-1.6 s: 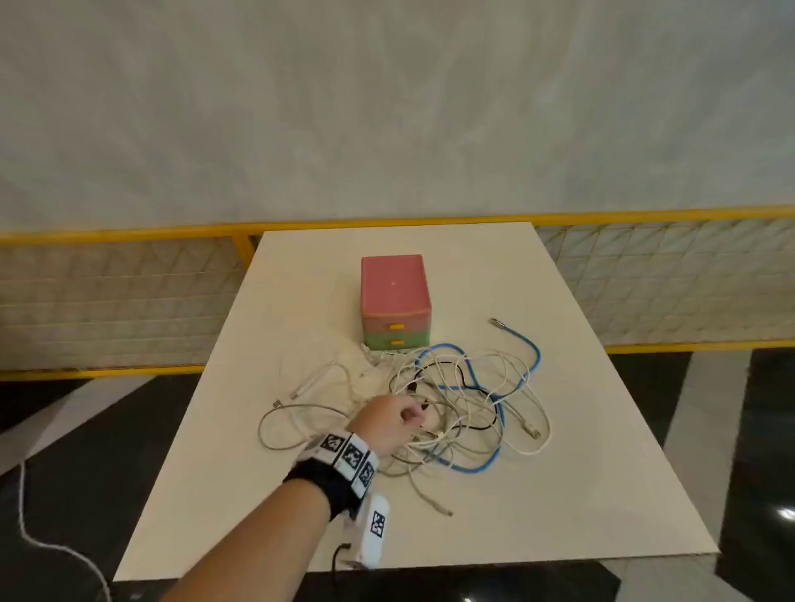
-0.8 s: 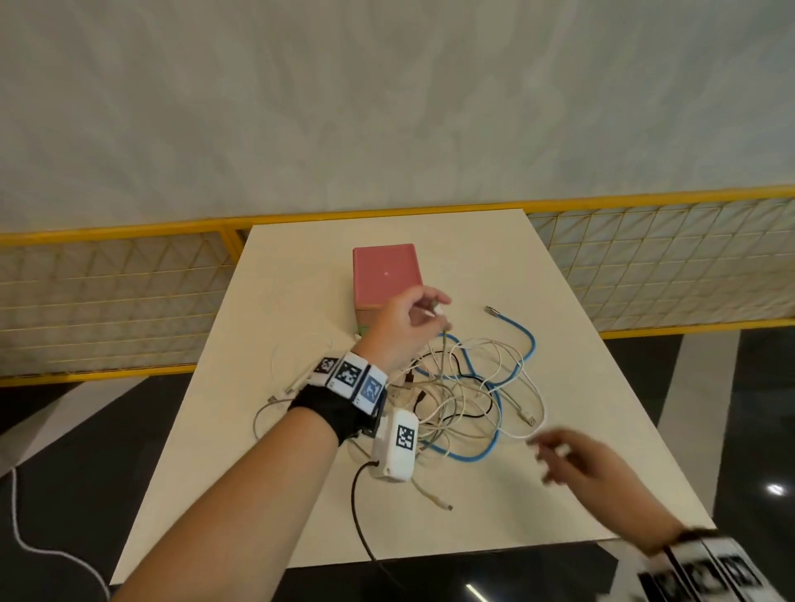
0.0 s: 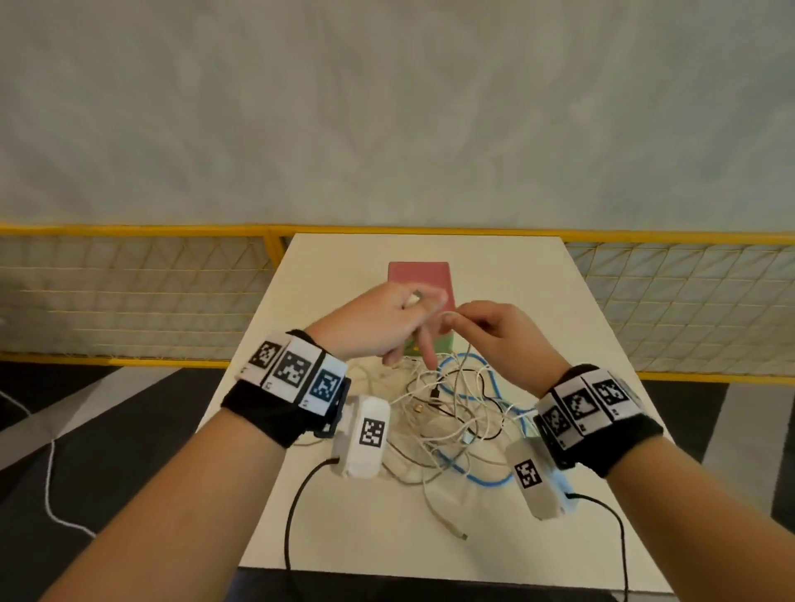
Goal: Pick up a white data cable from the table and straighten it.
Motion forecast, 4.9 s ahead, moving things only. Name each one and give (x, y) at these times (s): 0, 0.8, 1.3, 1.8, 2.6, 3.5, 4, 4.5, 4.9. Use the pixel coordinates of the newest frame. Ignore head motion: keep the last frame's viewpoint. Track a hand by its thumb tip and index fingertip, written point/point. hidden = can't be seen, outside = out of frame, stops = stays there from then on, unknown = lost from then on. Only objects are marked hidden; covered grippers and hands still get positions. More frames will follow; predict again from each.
white data cable: (443, 341) (447, 335) (438, 305) (443, 252) (443, 312) (456, 222) (433, 302) (429, 419) (399, 401)
left hand: (446, 294)/(453, 298) (438, 277)/(437, 293) (440, 276)/(450, 260) (378, 196)/(391, 198) (440, 279)/(460, 245) (416, 190)/(420, 216) (421, 248)/(430, 214) (472, 289)/(465, 303) (389, 254)/(398, 275)
right hand: (446, 315)/(439, 330) (433, 290)/(438, 319) (442, 309)/(447, 335) (448, 329)/(443, 354) (450, 323)/(448, 342) (452, 295)/(465, 266) (462, 347)/(489, 367) (428, 350)/(414, 376) (396, 428)/(396, 459)

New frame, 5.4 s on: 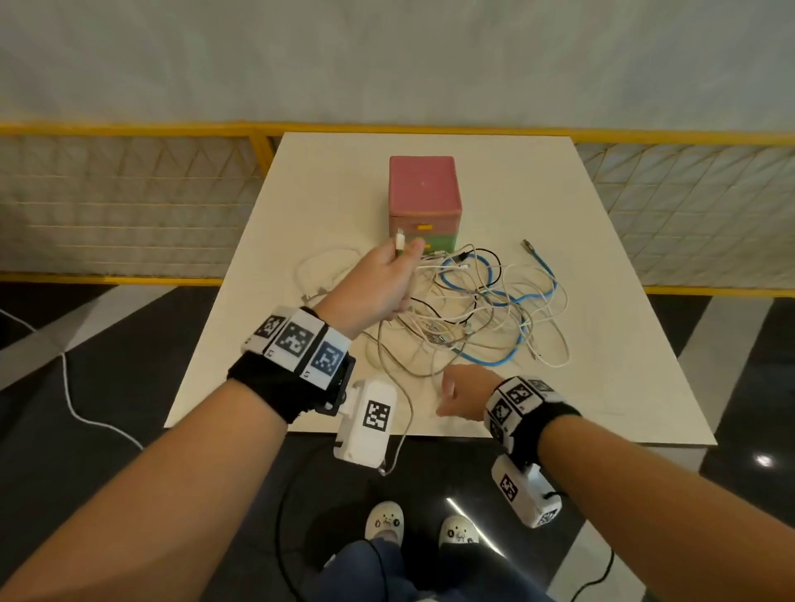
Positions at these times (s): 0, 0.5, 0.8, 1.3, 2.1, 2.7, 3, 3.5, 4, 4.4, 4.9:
white data cable: (385, 366) (392, 368) (408, 341) (389, 282) (371, 240) (391, 358) (378, 359) (385, 352) (387, 351) (397, 350) (443, 288)
white data cable: (439, 385) (439, 298) (445, 281) (424, 247) (464, 146) (455, 145) (439, 168) (443, 110) (469, 91) (480, 191) (498, 310)
left hand: (423, 236)/(415, 264) (447, 260)/(442, 298) (457, 233)/(468, 251) (404, 128)/(414, 147) (400, 65)/(413, 104) (406, 104)/(425, 108) (393, 91)/(407, 36) (384, 28)/(394, 54) (410, 39)/(415, 69) (414, 62)/(408, 84) (533, 107)/(564, 165)
right hand: (439, 406)/(445, 391) (439, 304)/(443, 282) (451, 259)/(458, 255) (444, 261)/(451, 289) (488, 190)/(488, 221) (460, 178)/(459, 194) (461, 190)/(456, 210) (464, 160)/(462, 180) (501, 129)/(492, 149) (489, 216)/(498, 239) (460, 205)/(433, 222)

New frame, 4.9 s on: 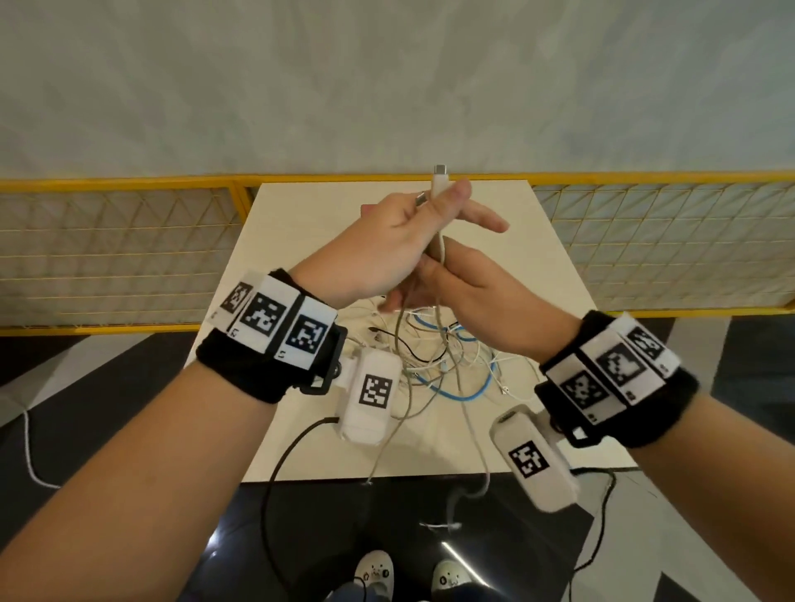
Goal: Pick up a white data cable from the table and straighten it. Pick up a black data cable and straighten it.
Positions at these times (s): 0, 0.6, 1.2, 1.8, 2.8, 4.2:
white data cable: (401, 335) (422, 403) (438, 379) (398, 305) (362, 424) (393, 338)
white data cable: (450, 354) (440, 396) (442, 373) (412, 305) (385, 425) (400, 336)
black data cable: (420, 357) (420, 357) (420, 357) (420, 357) (411, 313) (421, 302)
left hand: (464, 182)/(498, 225) (419, 165)/(460, 215) (442, 176)/(457, 163) (443, 176)/(452, 256) (343, 244)/(323, 270) (410, 226)/(416, 257)
right hand: (412, 261)/(391, 275) (421, 249)/(413, 281) (424, 250)/(426, 287) (392, 316)/(381, 304) (394, 353)/(379, 338) (421, 291)/(416, 303)

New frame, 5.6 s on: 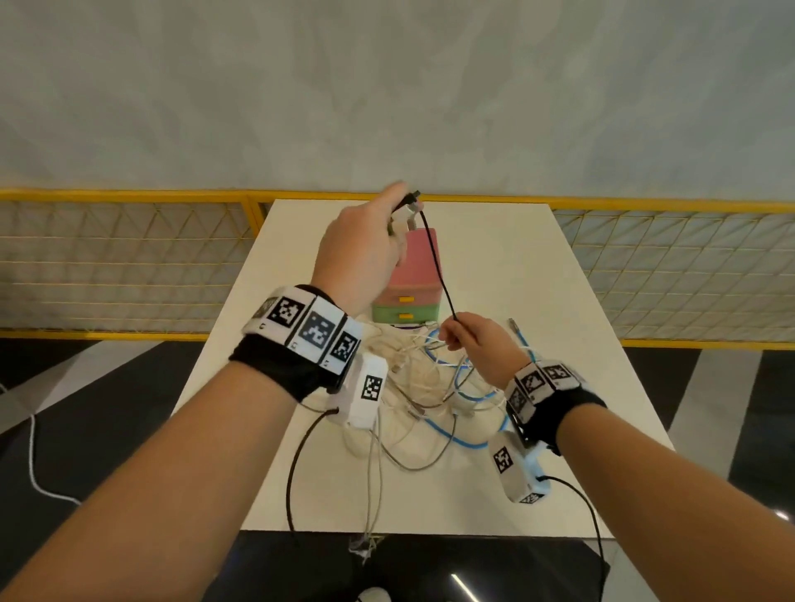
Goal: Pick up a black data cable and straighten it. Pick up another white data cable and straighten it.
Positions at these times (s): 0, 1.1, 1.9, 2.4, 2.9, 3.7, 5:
white data cable: (370, 459) (381, 357) (391, 382) (391, 527) (332, 302) (374, 425) (380, 382)
white data cable: (380, 462) (388, 353) (398, 382) (397, 524) (344, 305) (379, 432) (384, 383)
black data cable: (441, 279) (415, 287) (417, 383) (379, 315) (357, 320) (392, 433) (402, 387)
white data cable: hidden hidden hidden hidden hidden (483, 370) (452, 316)
left hand: (384, 226)/(417, 213) (421, 190)/(433, 244) (437, 228)/(464, 280) (344, 155)/(358, 220) (211, 48)/(251, 132) (369, 215)/(379, 284) (433, 275)/(433, 312)
right hand: (452, 322)/(444, 340) (395, 296)/(387, 283) (404, 306)/(383, 306) (381, 326)/(376, 355) (402, 400)/(406, 425) (363, 338)/(349, 356) (463, 340)/(455, 345)

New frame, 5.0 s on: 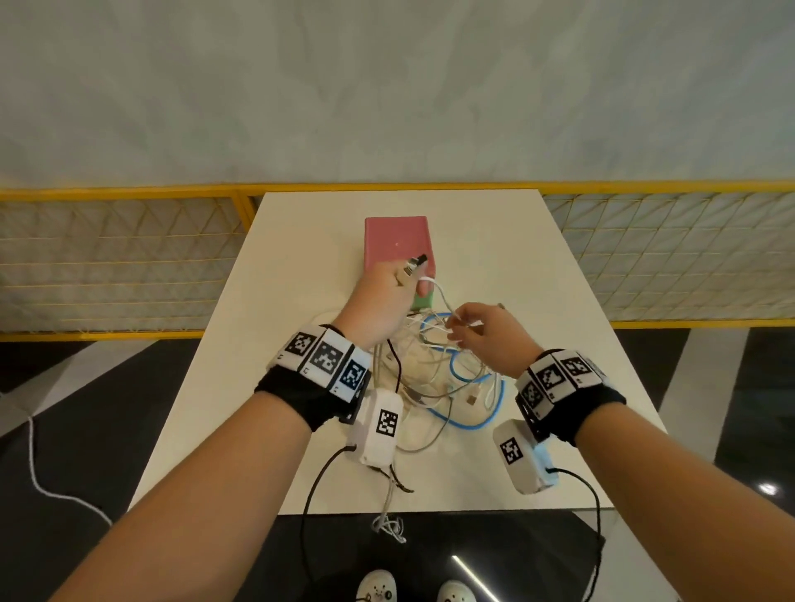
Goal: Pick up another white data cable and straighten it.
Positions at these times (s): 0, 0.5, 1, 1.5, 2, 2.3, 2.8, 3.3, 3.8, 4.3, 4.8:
white data cable: (376, 366) (364, 338) (374, 300) (404, 349) (370, 345) (384, 347) (346, 292) (332, 325) hidden hidden hidden
white data cable: (380, 366) (369, 338) (379, 300) (409, 348) (372, 345) (387, 346) (348, 292) (335, 325) hidden hidden hidden
black data cable: (397, 370) (384, 363) (394, 310) (417, 357) (400, 342) (410, 343) (386, 319) (372, 324) (376, 340) (378, 334) (377, 316)
white data cable: (445, 300) (443, 284) (399, 288) (445, 256) (423, 263) (427, 296) (419, 286) (437, 235) (447, 260) (477, 290) (455, 225)
left hand: (424, 260)/(425, 297) (409, 230)/(413, 270) (347, 192)/(381, 208) (439, 228)/(426, 277) (390, 210)/(408, 265) (424, 211)/(428, 265) (355, 141)/(382, 150) (373, 200)/(393, 205) (431, 246)/(450, 236) (427, 250)/(454, 232) (405, 208)/(441, 188)
right hand: (456, 324)/(448, 329) (447, 290)/(450, 264) (430, 339)/(436, 357) (432, 233)/(414, 267) (426, 269)/(427, 308) (421, 263)/(422, 308) (449, 304)/(460, 336) (466, 265)/(472, 300) (454, 258)/(460, 291) (454, 243)/(451, 268) (462, 225)/(464, 253)

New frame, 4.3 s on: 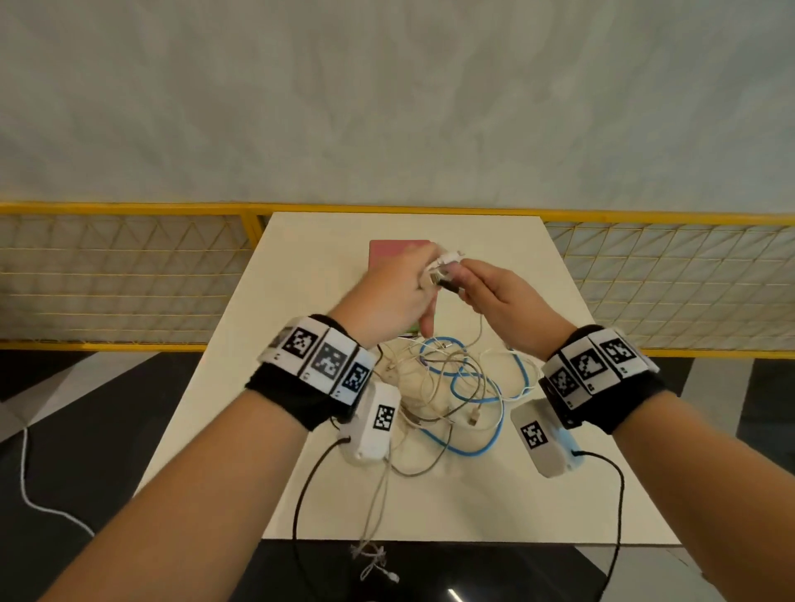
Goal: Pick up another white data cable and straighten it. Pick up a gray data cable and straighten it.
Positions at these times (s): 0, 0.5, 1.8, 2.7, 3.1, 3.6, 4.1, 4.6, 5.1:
black data cable: (379, 357) (378, 340) (498, 494) (521, 500) (493, 474) (415, 378) (377, 367) (320, 406) (292, 428)
white data cable: (477, 317) (457, 253) (503, 483) (498, 484) (470, 467) (420, 382) (384, 372) (314, 407) (296, 428)
gray data cable: (410, 474) (410, 474) (410, 474) (410, 474) (410, 474) (410, 474) (410, 474) (410, 474) (334, 444)
left hand: (429, 276)/(455, 260) (409, 235)/(444, 219) (512, 270)/(531, 284) (495, 271)/(533, 248) (518, 325)/(492, 307) (404, 249)/(405, 306) (373, 211)/(381, 260) (340, 258)/(312, 305) (335, 307)/(356, 324)
right hand: (455, 271)/(452, 295) (464, 253)/(465, 281) (462, 348)/(457, 368) (470, 344)/(464, 377) (458, 329)/(452, 372) (417, 393)/(422, 422) (382, 395)/(386, 417) (412, 417)/(399, 418) (393, 381)/(394, 381)

